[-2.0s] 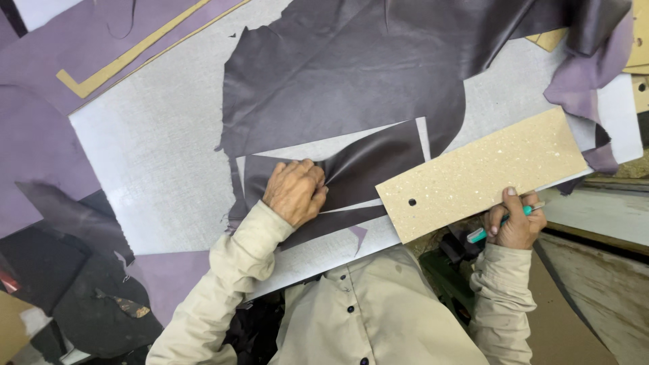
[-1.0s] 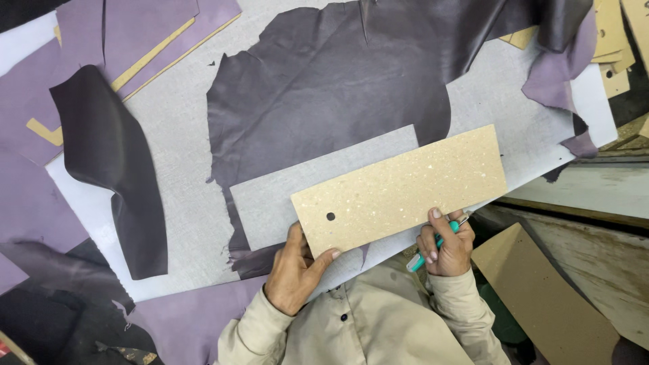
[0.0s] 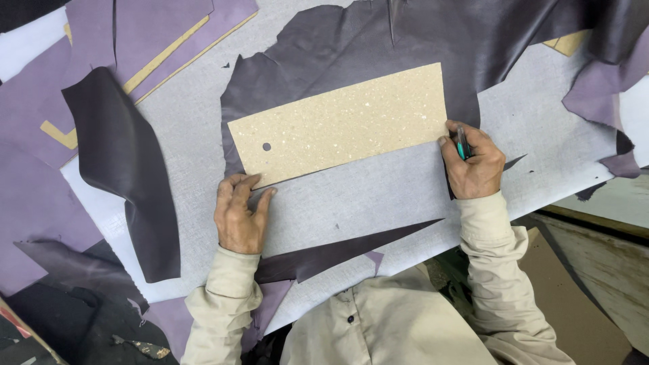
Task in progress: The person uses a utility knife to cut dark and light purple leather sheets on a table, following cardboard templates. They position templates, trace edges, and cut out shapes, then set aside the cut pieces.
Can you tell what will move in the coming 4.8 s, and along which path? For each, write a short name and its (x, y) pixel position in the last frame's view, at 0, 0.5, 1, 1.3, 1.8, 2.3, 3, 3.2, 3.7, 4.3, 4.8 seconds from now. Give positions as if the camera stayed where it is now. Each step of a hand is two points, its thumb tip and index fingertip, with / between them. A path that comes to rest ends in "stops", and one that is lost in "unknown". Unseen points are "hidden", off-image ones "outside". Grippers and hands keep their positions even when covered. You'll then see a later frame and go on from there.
teal utility knife: (461, 145) (463, 144) (463, 141) (462, 141) (464, 138) (465, 136) stops
left hand: (272, 192)/(257, 175) (263, 187)/(255, 181) (258, 190)/(252, 183) (259, 190)/(253, 184) (257, 189)/(252, 185) (258, 189)/(252, 186) (260, 181)/(252, 175) (259, 180)/(247, 170) (259, 178)/(245, 167) (267, 175)/(254, 163) (267, 175)/(252, 163)
right hand: (444, 138)/(451, 122) (446, 136)/(450, 129) (447, 137)/(447, 134) (446, 136)/(449, 133) (447, 133)/(449, 133) (448, 131)/(451, 132) (445, 121)/(451, 122) (445, 121)/(451, 121) (448, 121)/(454, 119) (442, 121)/(451, 117) (448, 121)/(456, 116)

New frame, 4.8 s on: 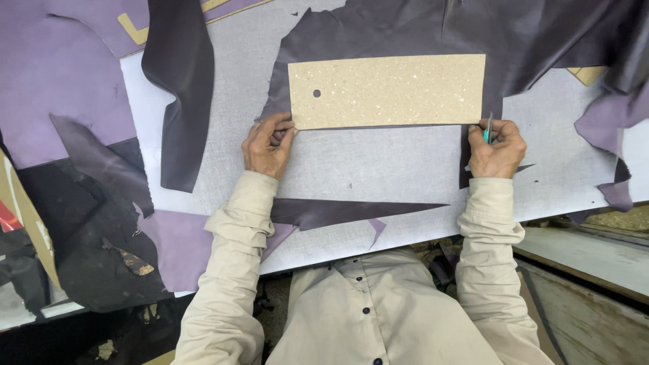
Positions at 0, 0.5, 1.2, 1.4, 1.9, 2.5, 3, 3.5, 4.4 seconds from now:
rectangular cardboard template: (386, 91) (381, 93) (379, 94) (382, 92) (389, 96) (375, 103) stops
teal utility knife: (488, 130) (482, 136) (482, 138) (490, 146) (318, 137) (453, 137) (512, 131) (484, 73) (511, 145)
left hand: (298, 124)/(290, 106) (289, 129)/(282, 111) (288, 133)/(282, 116) (294, 132)/(290, 113) (309, 126)/(358, 71) (302, 133)/(350, 80) (312, 116)/(349, 78) (393, 123)/(425, 77) (399, 128)/(419, 75)
right hand: (472, 115)/(480, 113) (472, 123)/(479, 120) (467, 136)/(481, 127) (480, 144)/(489, 125) (330, 147)/(312, 135) (418, 141)/(406, 129) (510, 137)/(514, 123) (481, 83)/(490, 69) (498, 150)/(506, 140)

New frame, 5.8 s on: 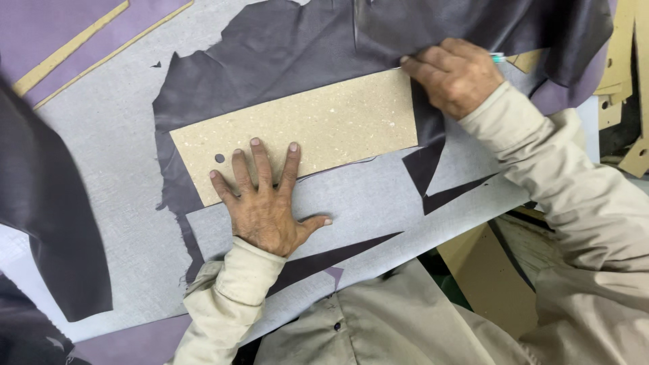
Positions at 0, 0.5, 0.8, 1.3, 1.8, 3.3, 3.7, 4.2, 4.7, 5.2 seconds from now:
rectangular cardboard template: (298, 134) (298, 121) (324, 118) (341, 110) (337, 109) (322, 228) (322, 222) stops
teal utility knife: (477, 59) (447, 87) (295, 220) (263, 257) (229, 294) (358, 274) (395, 222) (437, 160) (423, 114) (417, 94)
rectangular leather panel with orange mark: (51, 198) (51, 198) (51, 198) (51, 198) (51, 198) (12, 165) (293, 301) (316, 181) (303, 138) (315, 123)
rectangular dark leather panel: hidden hidden hidden hidden hidden (298, 117) (298, 117) (298, 117) (298, 117) (266, 134)
left hand: (329, 224)/(293, 147) (316, 217)/(292, 144) (239, 122)/(271, 105) (296, 103)/(277, 96) (289, 108)/(280, 80) (42, 190)/(28, 191) (307, 308)/(301, 273) (229, 205)/(222, 190) (213, 165)/(168, 130) (217, 139)/(191, 111)
right hand: (422, 67)/(403, 59) (450, 93)/(449, 83) (309, 212)/(308, 192) (182, 160)/(192, 146) (254, 272)/(250, 255) (345, 249)/(347, 224) (341, 281)/(336, 260) (398, 160)/(415, 132) (385, 120)/(421, 99) (384, 104)/(422, 92)

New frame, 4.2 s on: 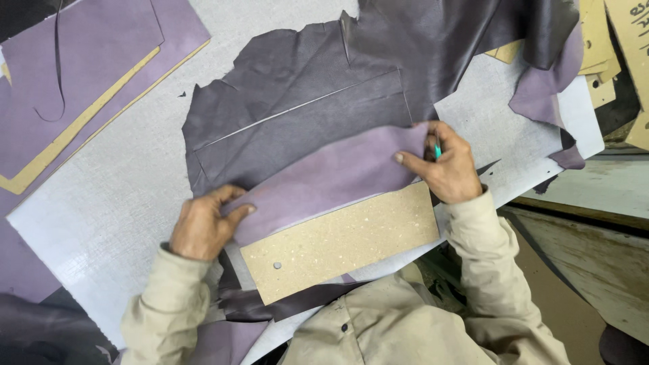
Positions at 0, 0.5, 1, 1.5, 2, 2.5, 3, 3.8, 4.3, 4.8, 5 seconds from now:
teal utility knife: (436, 148) (420, 111) (419, 90) (412, 88) (382, 115) outside (22, 173) (210, 179) (219, 179) stops
rectangular leather panel with orange mark: (327, 180) (311, 144) (327, 128) (325, 128) (245, 197) outside outside (37, 215) outside outside outside
rectangular dark leather panel: (302, 127) (302, 127) (276, 142) (246, 160) (210, 182) outside hidden hidden hidden hidden hidden
left hand: (250, 213)/(243, 201) (234, 179)/(194, 150) (236, 156)/(213, 134) (230, 154)/(232, 140) (160, 306)/(164, 284) outside/(62, 361) outside outside outside outside outside
right hand: (402, 156)/(415, 129) (385, 122)/(417, 99) (384, 109)/(418, 94) (389, 103)/(410, 95) (334, 137)/(331, 118) outside outside (192, 203)/(183, 174) (146, 283)/(139, 265) outside outside

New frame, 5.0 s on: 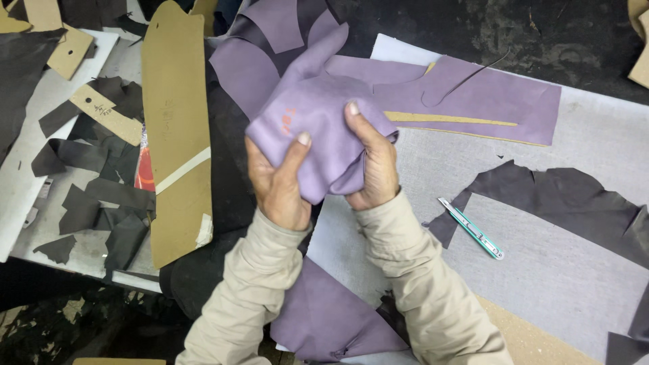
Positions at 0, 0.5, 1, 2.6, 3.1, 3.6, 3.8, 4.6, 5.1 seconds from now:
rectangular cardboard template: (527, 338) (527, 338) (527, 338) (527, 338) (527, 338) (527, 338) (527, 338) (527, 364) (514, 359)
teal utility knife: (472, 228) (472, 228) (472, 228) (472, 228) (472, 228) (462, 216) (468, 220) outside outside
rectangular leather panel with orange mark: (319, 137) (509, 223) (507, 240) hidden outside outside outside hidden hidden
rectangular dark leather panel: hidden (581, 265) (561, 261) hidden (521, 7) (521, 7) (521, 7) hidden hidden
large light purple leather pieces: (274, 51) (382, 156) (388, 172) hidden outside outside outside hidden hidden
left hand: (306, 140)/(280, 111) (302, 159)/(315, 148) (305, 149)/(286, 122) unknown
right hand: (363, 108)/(343, 93) (500, 243)/(513, 203) (514, 264)/(523, 260) unknown

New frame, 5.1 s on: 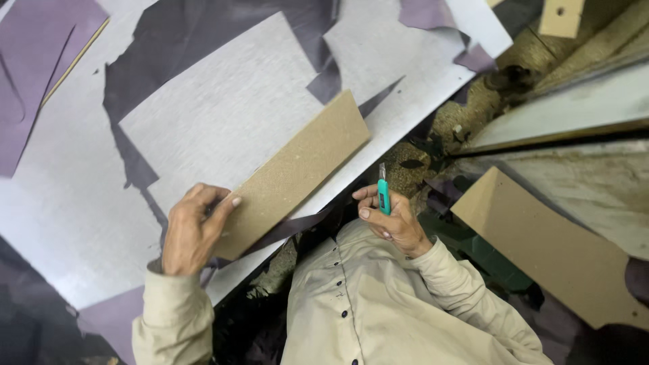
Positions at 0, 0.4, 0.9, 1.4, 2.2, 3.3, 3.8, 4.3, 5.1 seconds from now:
rectangular cardboard template: (286, 174) (365, 201) (516, 235) (516, 235) hidden hidden hidden hidden hidden
teal utility knife: (383, 193) (425, 247) (507, 269) (449, 223) (325, 207) hidden (442, 109) (357, 119) outside
irregular purple leather scrap: (112, 322) (112, 322) (112, 322) (112, 322) (112, 322) (150, 142) (253, 182) (246, 190) (211, 99)
left hand: (239, 201)/(236, 201) (351, 221)/(350, 222) (345, 239)/(345, 226) (348, 252)/(343, 239) (267, 288)/(262, 281) (106, 222)/(98, 211) (238, 239)/(234, 219) (184, 234)/(148, 220) (107, 225)/(85, 225)
right hand: (365, 213)/(356, 195) (406, 243)/(401, 234) (499, 255)/(492, 253) (437, 208)/(439, 207) (313, 220)/(315, 205) outside (425, 120)/(427, 108) (341, 129)/(345, 114) (387, 14)/outside

